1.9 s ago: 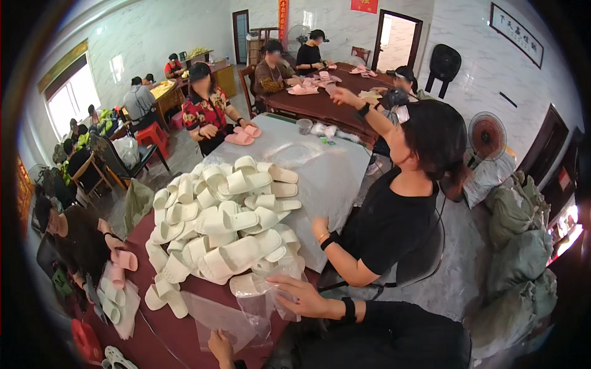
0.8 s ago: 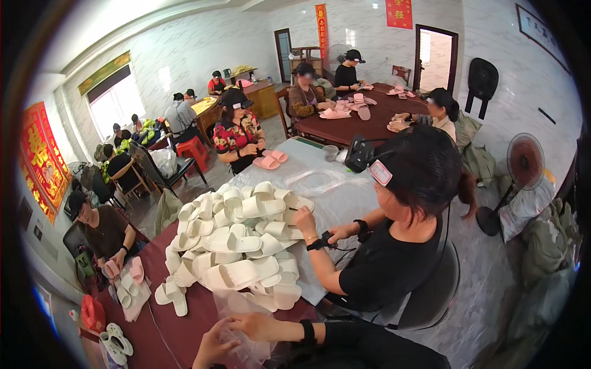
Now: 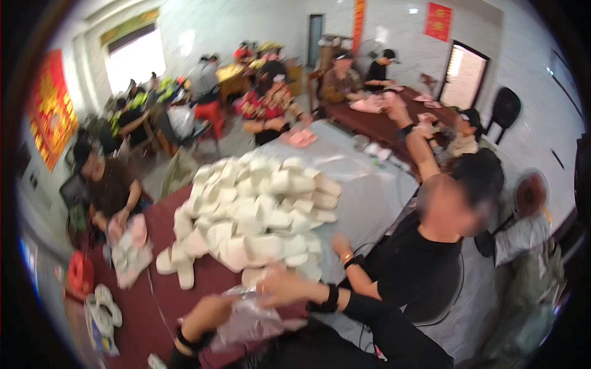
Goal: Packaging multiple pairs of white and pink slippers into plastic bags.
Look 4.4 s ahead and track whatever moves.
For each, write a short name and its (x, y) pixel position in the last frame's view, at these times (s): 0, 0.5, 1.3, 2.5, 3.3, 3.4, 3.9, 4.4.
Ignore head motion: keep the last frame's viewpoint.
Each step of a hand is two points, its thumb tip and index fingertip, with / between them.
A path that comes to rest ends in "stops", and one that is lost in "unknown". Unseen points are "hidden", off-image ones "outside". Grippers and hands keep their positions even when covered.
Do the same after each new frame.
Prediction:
clear plastic bags: (251, 318) (185, 284) (193, 301) (208, 327) stops
white slipper: (266, 279) (267, 281) (255, 291) (244, 283) stops
white slipper: (261, 250) (261, 250) (261, 250) (258, 252) (189, 305) stops
left hand: (230, 310)/(241, 299) (162, 286)/(163, 278) (238, 326)/(227, 310) (239, 326)/(234, 309) (291, 337)/(290, 338) (292, 337)/(294, 341) (357, 359)/(354, 358) (424, 353)/(421, 351)
right hand: (267, 304)/(266, 298) (263, 274)/(263, 260) (261, 288)/(269, 265) (253, 241)/(262, 238) (274, 326)/(274, 328) (305, 335)/(304, 336) outside (425, 363)/(420, 362)

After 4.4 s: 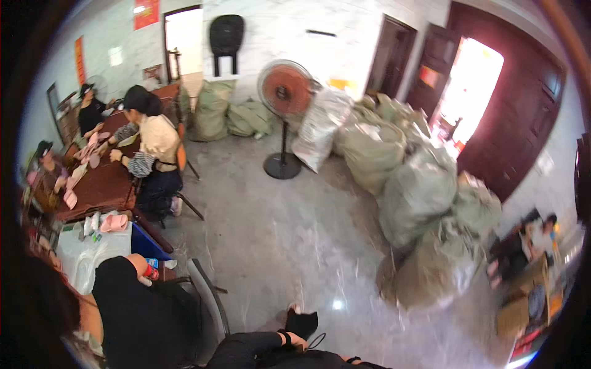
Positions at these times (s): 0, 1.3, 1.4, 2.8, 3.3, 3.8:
left hand: (302, 350)/(299, 348) (299, 264)/(301, 264) (307, 266)/(309, 266) outside outside outside
right hand: (319, 353)/(316, 352) (291, 239)/(292, 238) (291, 241)/(292, 240) unknown

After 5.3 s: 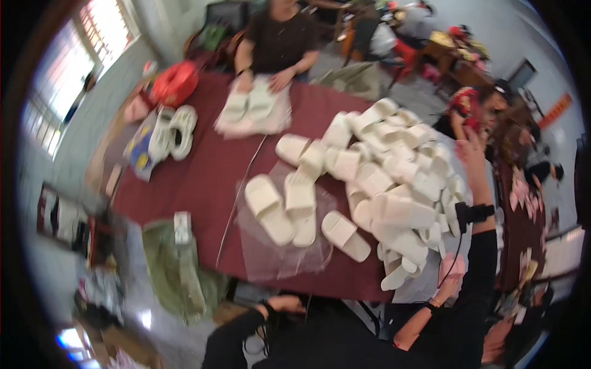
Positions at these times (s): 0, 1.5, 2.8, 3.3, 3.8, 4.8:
left hand: (306, 312)/(298, 311) (265, 254)/(260, 243) (280, 282)/(278, 284) (280, 306)/(280, 305) (308, 313)/(306, 312) (262, 290)/(263, 289)
right hand: (462, 142)/(466, 127) (349, 233)/(345, 224) (386, 251)/(408, 230) (345, 310)/(346, 297) (315, 289)/(325, 251) (313, 317)/(314, 315)

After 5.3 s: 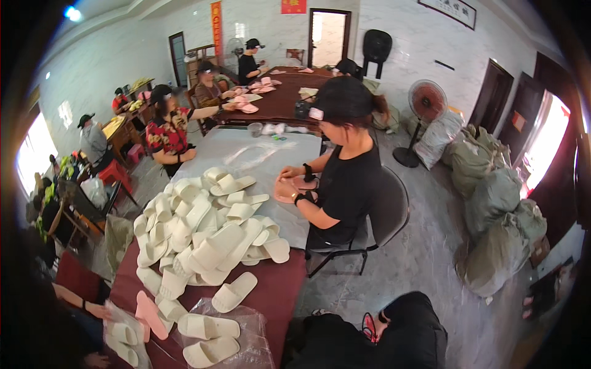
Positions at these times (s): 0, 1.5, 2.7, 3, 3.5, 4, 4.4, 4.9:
left hand: (265, 351)/(267, 347) outside outside outside outside (325, 363)/(328, 366) (308, 368)/(306, 364) outside
right hand: (356, 341)/(355, 338) (332, 338)/(330, 334) (308, 355)/(302, 356) (313, 347)/(308, 349) (303, 336)/(299, 337) (315, 330)/(310, 328) (324, 312)/(318, 313) (325, 326)/(316, 324)

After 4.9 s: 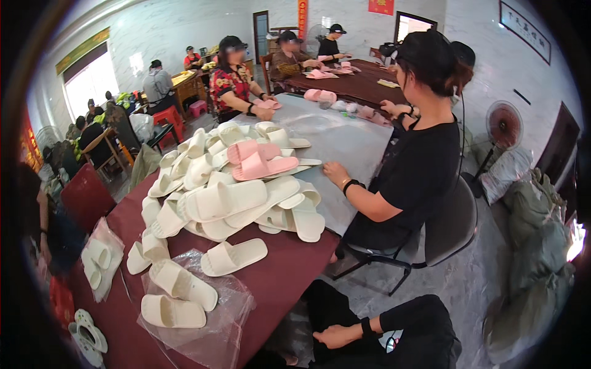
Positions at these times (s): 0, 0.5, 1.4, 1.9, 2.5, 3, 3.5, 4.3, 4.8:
left hand: outside outside outside outside (234, 364)/(228, 358) (220, 352)/(206, 348) stops
right hand: (326, 342)/(317, 336) (322, 346)/(316, 339) (325, 347)/(317, 338) (314, 345)/(305, 335) (315, 209)/(333, 184) (325, 163)/(349, 149) (325, 164)/(349, 156) (323, 165)/(338, 154) (268, 146)/(275, 128)

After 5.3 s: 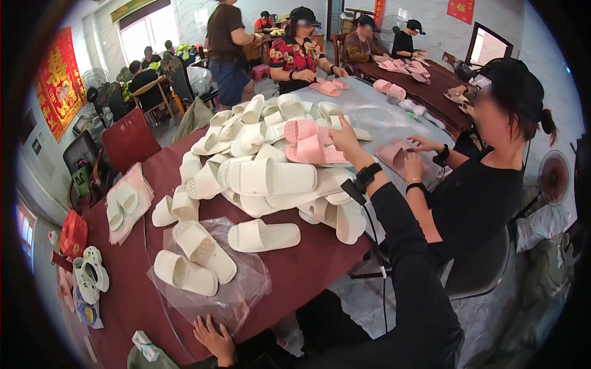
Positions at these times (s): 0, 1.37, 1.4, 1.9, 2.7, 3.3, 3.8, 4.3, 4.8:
white slipper: (186, 273) (186, 273) (186, 273) (186, 273) (187, 271) (211, 290) (218, 284) (216, 283) (209, 279)
white slipper: (204, 251) (204, 251) (204, 251) (204, 251) (207, 248) (237, 266) (237, 271) (238, 253) (234, 260)
left hand: (221, 328)/(208, 318) (225, 322)/(211, 313) (228, 320)/(214, 310) (233, 322)/(217, 311) (237, 326)/(229, 312) (238, 330)/(232, 315) (240, 329)/(233, 314) (242, 331)/(235, 316) (245, 328)/(237, 313)
right hand: (329, 131)/(339, 113) (372, 158)/(382, 152) (371, 153)/(381, 146) (233, 309)/(220, 300) (190, 274)/(188, 253) (215, 289)/(213, 261) (219, 289)/(208, 273) (219, 283)/(217, 267) (216, 278)/(218, 265)

